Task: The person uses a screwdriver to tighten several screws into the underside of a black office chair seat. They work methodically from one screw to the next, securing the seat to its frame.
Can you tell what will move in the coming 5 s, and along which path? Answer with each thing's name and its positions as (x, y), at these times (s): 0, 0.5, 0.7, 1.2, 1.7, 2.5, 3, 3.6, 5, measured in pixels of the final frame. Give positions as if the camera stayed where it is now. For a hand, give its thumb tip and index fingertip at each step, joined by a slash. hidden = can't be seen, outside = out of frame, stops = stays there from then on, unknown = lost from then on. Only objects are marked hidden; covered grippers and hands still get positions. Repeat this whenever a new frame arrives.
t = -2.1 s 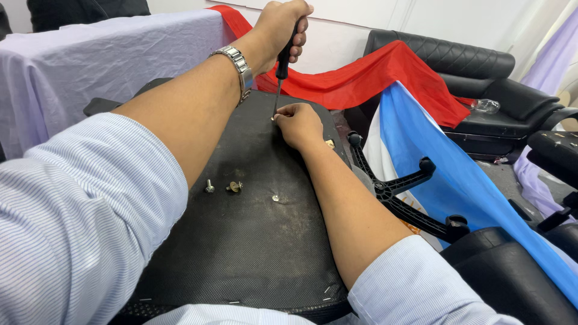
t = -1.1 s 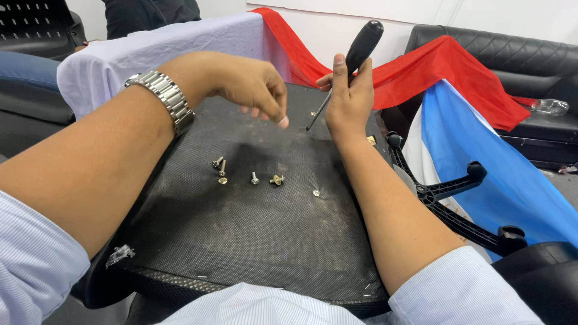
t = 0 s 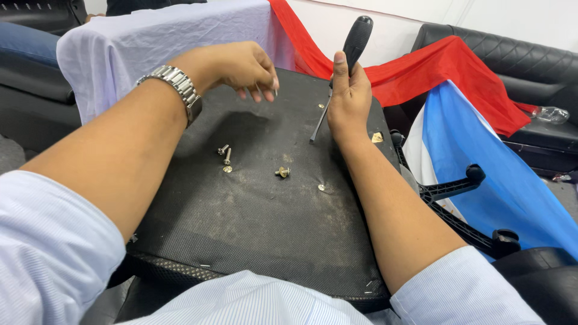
black-handled screwdriver: (340, 78) (335, 78) (333, 76) (315, 59) (308, 59) (290, 57) (257, 27) (254, 23) (258, 27)
short silver screw: (275, 91) (258, 92) (257, 92) (259, 91) (259, 89) (262, 90) (259, 81) (261, 88) (261, 89)
left hand: (269, 81)/(272, 90) (253, 86)/(253, 87) (252, 84)/(257, 88) (256, 91)/(263, 88) (258, 91)/(263, 82) (319, 47)/(317, 37) outside outside outside
right hand: (340, 56)/(332, 80) (321, 62)/(328, 84) (318, 62)/(326, 83) (305, 52)/(304, 64) (301, 52)/(300, 57) (278, 84)/(295, 65) (261, 96)/(258, 82) (256, 105)/(258, 93) (254, 106)/(259, 93)

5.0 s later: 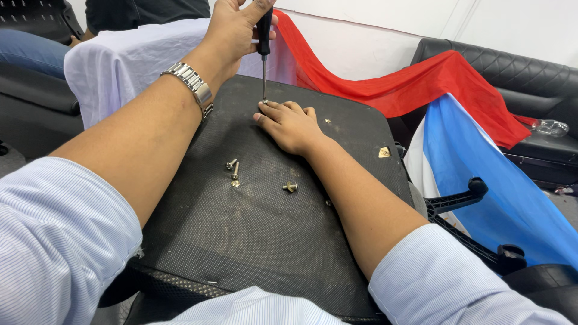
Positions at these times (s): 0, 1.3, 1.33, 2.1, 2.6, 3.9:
left hand: outside/(269, 5) outside/(268, 20) outside/(269, 20) outside/(259, 12) outside/(266, 18) outside/(263, 13)

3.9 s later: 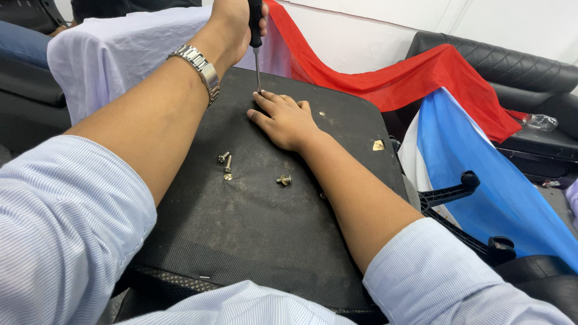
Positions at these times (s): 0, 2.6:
left hand: outside/(256, 2) outside/(267, 10)

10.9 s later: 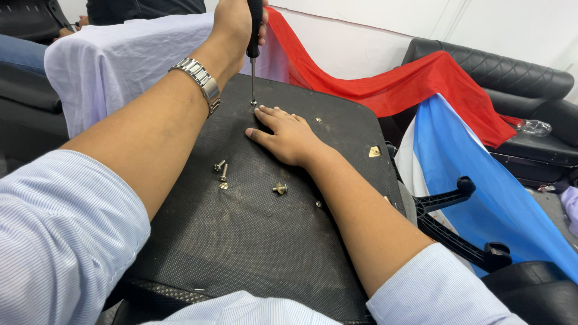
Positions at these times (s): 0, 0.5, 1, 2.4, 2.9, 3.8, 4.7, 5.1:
left hand: outside/(263, 10) outside/(264, 15) outside/(264, 17) outside/(272, 22) outside/(263, 22) outside/(268, 6) outside/(259, 3) outside/(272, 9)

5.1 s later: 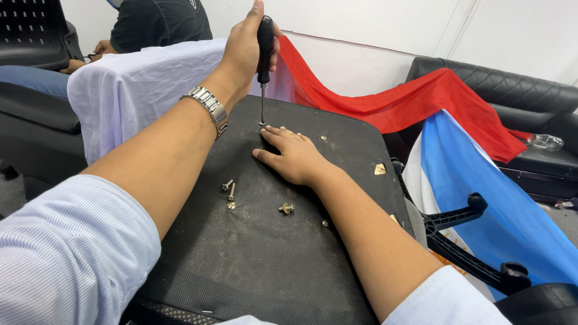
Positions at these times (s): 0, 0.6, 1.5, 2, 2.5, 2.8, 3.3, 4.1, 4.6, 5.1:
left hand: (257, 2)/(277, 36) (258, 3)/(278, 40) (258, 6)/(269, 38) (253, 7)/(266, 37) (254, 8)/(263, 34) (257, 8)/(274, 34) (253, 8)/(266, 36) (251, 10)/(267, 37) (256, 6)/(274, 41) (261, 5)/(270, 36)

